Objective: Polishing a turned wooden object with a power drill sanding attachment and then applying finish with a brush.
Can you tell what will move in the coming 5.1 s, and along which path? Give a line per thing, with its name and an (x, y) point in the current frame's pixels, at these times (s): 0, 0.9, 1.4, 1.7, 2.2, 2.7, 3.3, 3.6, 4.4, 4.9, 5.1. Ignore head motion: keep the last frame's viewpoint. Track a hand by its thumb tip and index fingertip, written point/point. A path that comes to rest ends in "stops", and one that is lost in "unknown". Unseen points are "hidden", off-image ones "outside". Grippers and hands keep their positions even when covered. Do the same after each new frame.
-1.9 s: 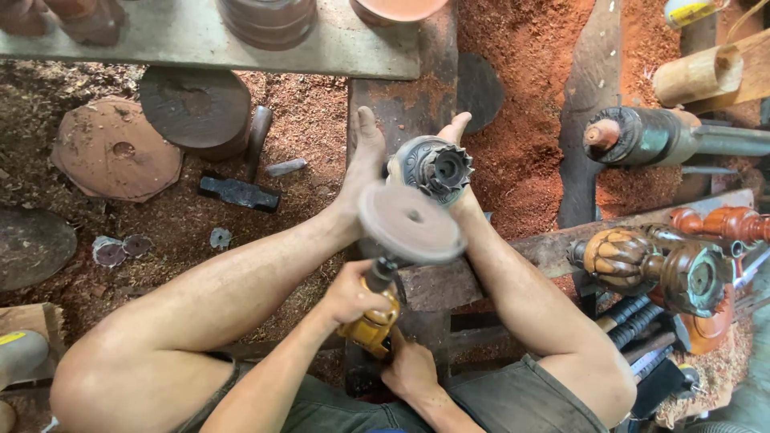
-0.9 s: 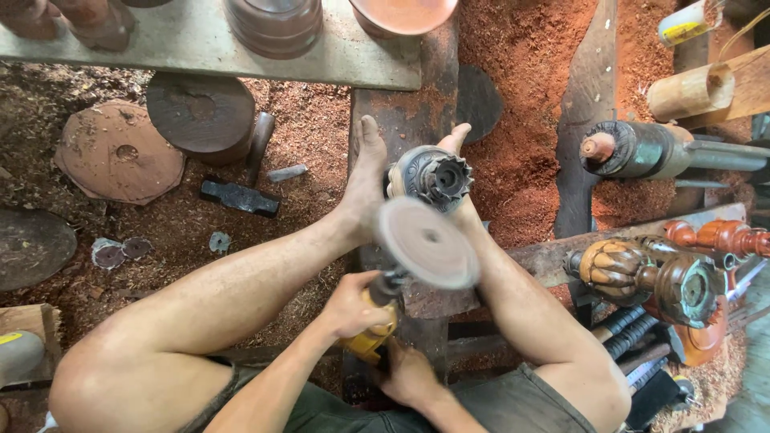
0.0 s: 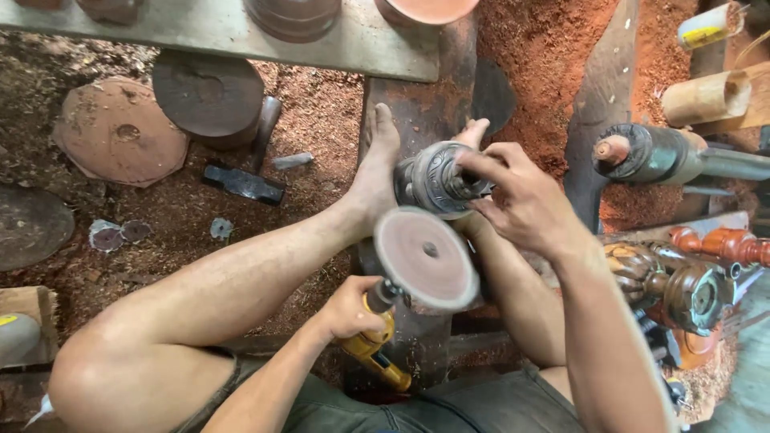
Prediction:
yellow power drill with sanding disc: (368, 330) (376, 324) (367, 310) (376, 330) (357, 289) (361, 302) (388, 321) (383, 319) (337, 313) (326, 349) (330, 345)
gray carved wooden piece with crown top: (440, 179) (442, 182) (442, 182) (442, 182) (442, 182) (444, 168) (444, 160) (444, 160) (428, 175) (431, 222) (433, 222)
left hand: (384, 326)/(391, 307) (392, 318)/(399, 297) (381, 302)/(384, 284) (398, 323)/(402, 304) (368, 268)/(373, 255) (366, 294)/(371, 272) (409, 312)/(415, 296) (402, 306)/(406, 287) (341, 284)/(341, 270) (328, 319)/(329, 303) (329, 314)/(332, 299)
right hand: (472, 206)/(461, 157) (392, 375)/(401, 346) (388, 373)/(397, 332) (386, 383)/(395, 350) (382, 357)/(392, 313) (454, 185)/(485, 149) (409, 381)/(430, 339) (384, 363)/(397, 334) (444, 195)/(445, 154) (436, 275)/(467, 265) (427, 272)/(466, 262)

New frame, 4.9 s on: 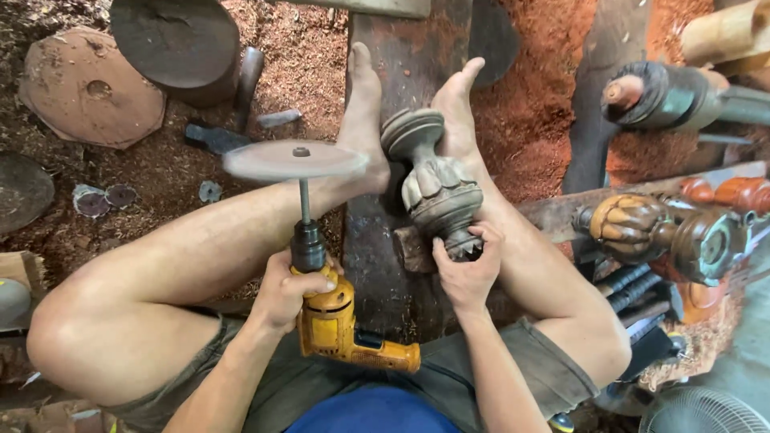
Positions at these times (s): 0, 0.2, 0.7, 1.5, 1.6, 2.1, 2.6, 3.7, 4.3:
yellow power drill with sanding disc: (326, 313) (330, 309) (334, 309) (335, 309) (333, 309) (333, 310) (342, 316) (472, 261) (424, 270)
gray carved wooden piece with crown top: (436, 186) (437, 186) (440, 160) (446, 69) (448, 66) (426, 97) (436, 87) (465, 90) (465, 90)
left hand: (328, 283)/(329, 267) (329, 278)/(332, 264) (334, 278)/(337, 264) (336, 274)/(337, 264) (335, 275)/(335, 263) (334, 275)/(338, 267) (343, 283)/(345, 275) (488, 224)/(480, 216) (432, 231)/(426, 222)
right hand: (439, 241)/(472, 229) (430, 238)/(471, 227) (469, 202)/(474, 203) outside/(491, 9) outside (420, 43)/(442, 12) (506, 15)/outside (446, 99)/(429, 99) (456, 83)/(425, 91)

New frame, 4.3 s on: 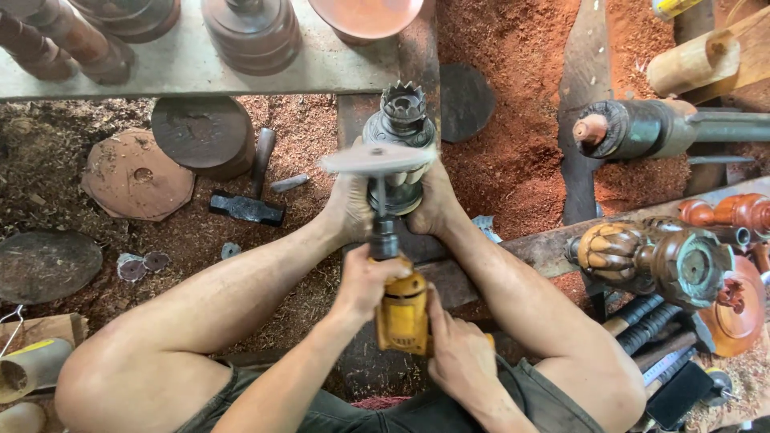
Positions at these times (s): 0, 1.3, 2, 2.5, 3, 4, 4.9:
yellow power drill with sanding disc: (401, 306) (323, 367) (333, 355) (402, 285) (410, 262) (415, 275) (421, 307)
gray carved wooden piece with crown top: (398, 142) (393, 162) (373, 203) (346, 207) stops
left hand: (406, 268)/(401, 261) (321, 344)/(320, 326) (329, 307)/(323, 299) (379, 242)/(377, 243) (384, 218)/(392, 218) (376, 241)/(387, 239) (386, 279)/(397, 280)
right hand: (408, 138)/(383, 148) (392, 130)/(397, 91) (403, 202)/(412, 162) (459, 311)/(415, 274) (469, 295)/(402, 259) (489, 288)/(416, 265) (483, 321)/(413, 294)

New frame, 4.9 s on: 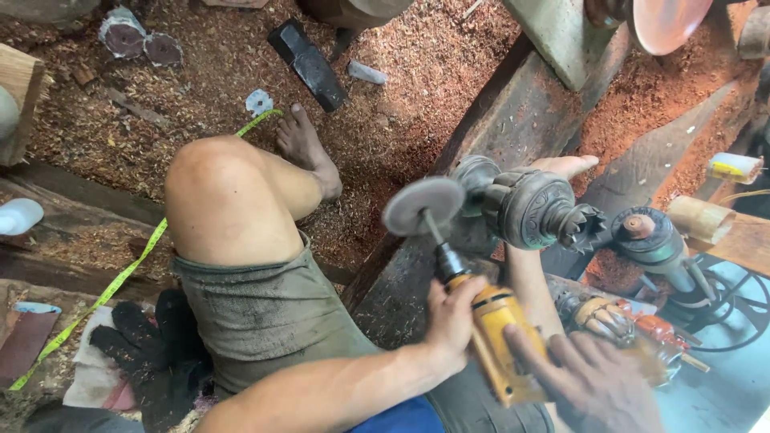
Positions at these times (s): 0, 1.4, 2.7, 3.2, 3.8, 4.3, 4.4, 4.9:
yellow power drill with sanding disc: (496, 327) (506, 289) (457, 325) (455, 320) (499, 288) (484, 317) (488, 296) (451, 324)
gray carved wooden piece with crown top: (528, 208) (528, 208) (528, 208) (538, 212) (553, 203) stops
left hand: (478, 282)/(465, 280) (518, 241)/(518, 248) (445, 277)/(449, 281) (448, 273)/(450, 277) (514, 234)/(515, 242) (490, 265)/(492, 272) (497, 247)/(500, 253) (445, 272)/(446, 275)
right hand: (556, 378)/(504, 316) (541, 359)/(522, 291) (554, 311)/(587, 233) (569, 263)/(574, 223) (523, 356)/(534, 281) (525, 385)/(504, 310) (523, 358)/(523, 295) (535, 379)/(558, 312)

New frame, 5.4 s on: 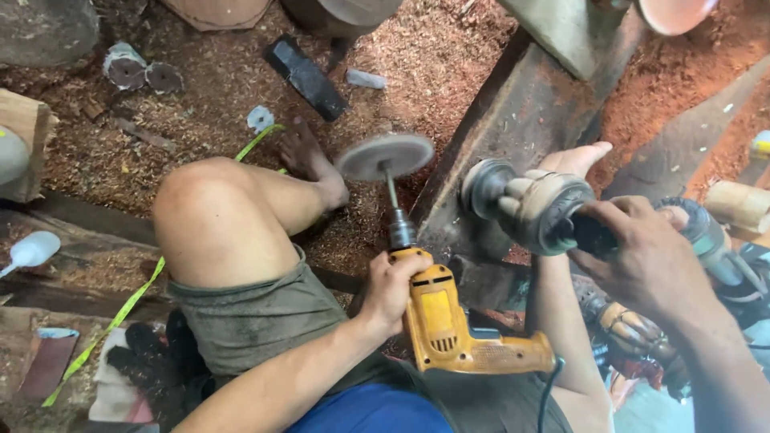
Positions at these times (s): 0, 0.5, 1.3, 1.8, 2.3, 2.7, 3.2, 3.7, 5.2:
yellow power drill with sanding disc: (433, 310) (507, 291) (493, 331) (412, 338) (325, 340) (350, 418) (423, 403) (479, 339) (438, 385)
gray carved wooden piece with crown top: (540, 209) (545, 214) (545, 214) (545, 214) (511, 263) (507, 220) (513, 225) stops
left hand: (422, 259)/(424, 264) (519, 231)/(515, 234) (494, 279)/(494, 287) (409, 290)/(416, 292) (329, 299)/(343, 293) (352, 384)/(361, 362) (456, 362)/(444, 341) (508, 295)/(491, 283) (464, 356)/(461, 314)
right hand: (570, 257)/(585, 209) (548, 356)/(549, 298) (554, 401)/(518, 330) (572, 304)/(654, 249) (496, 300)/(543, 274) (453, 248)/(495, 247) (498, 280)/(506, 248) (621, 192)/(564, 176) outside/(472, 383)

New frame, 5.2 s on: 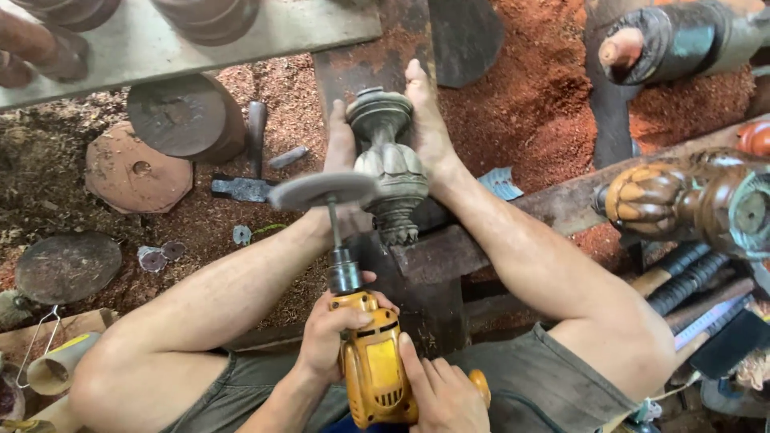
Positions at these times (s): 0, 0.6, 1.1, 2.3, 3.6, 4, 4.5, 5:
yellow power drill with sanding disc: (372, 354) (424, 354) (389, 350) (426, 382) (400, 369) (418, 392) (451, 365) (391, 350)
left hand: (366, 318)/(375, 279) (440, 331)/(442, 286) (385, 321)/(390, 297) (409, 337)/(419, 321) (395, 331)/(402, 313) (409, 353)/(413, 334) (468, 327)/(456, 314) (393, 324)/(397, 306)
right hand: (404, 420)/(416, 337) (443, 401)/(470, 352) (430, 397)/(422, 336) (488, 422)/(461, 363) (449, 422)/(438, 354) outside/(457, 373) (450, 406)/(490, 362) (431, 389)/(425, 341)

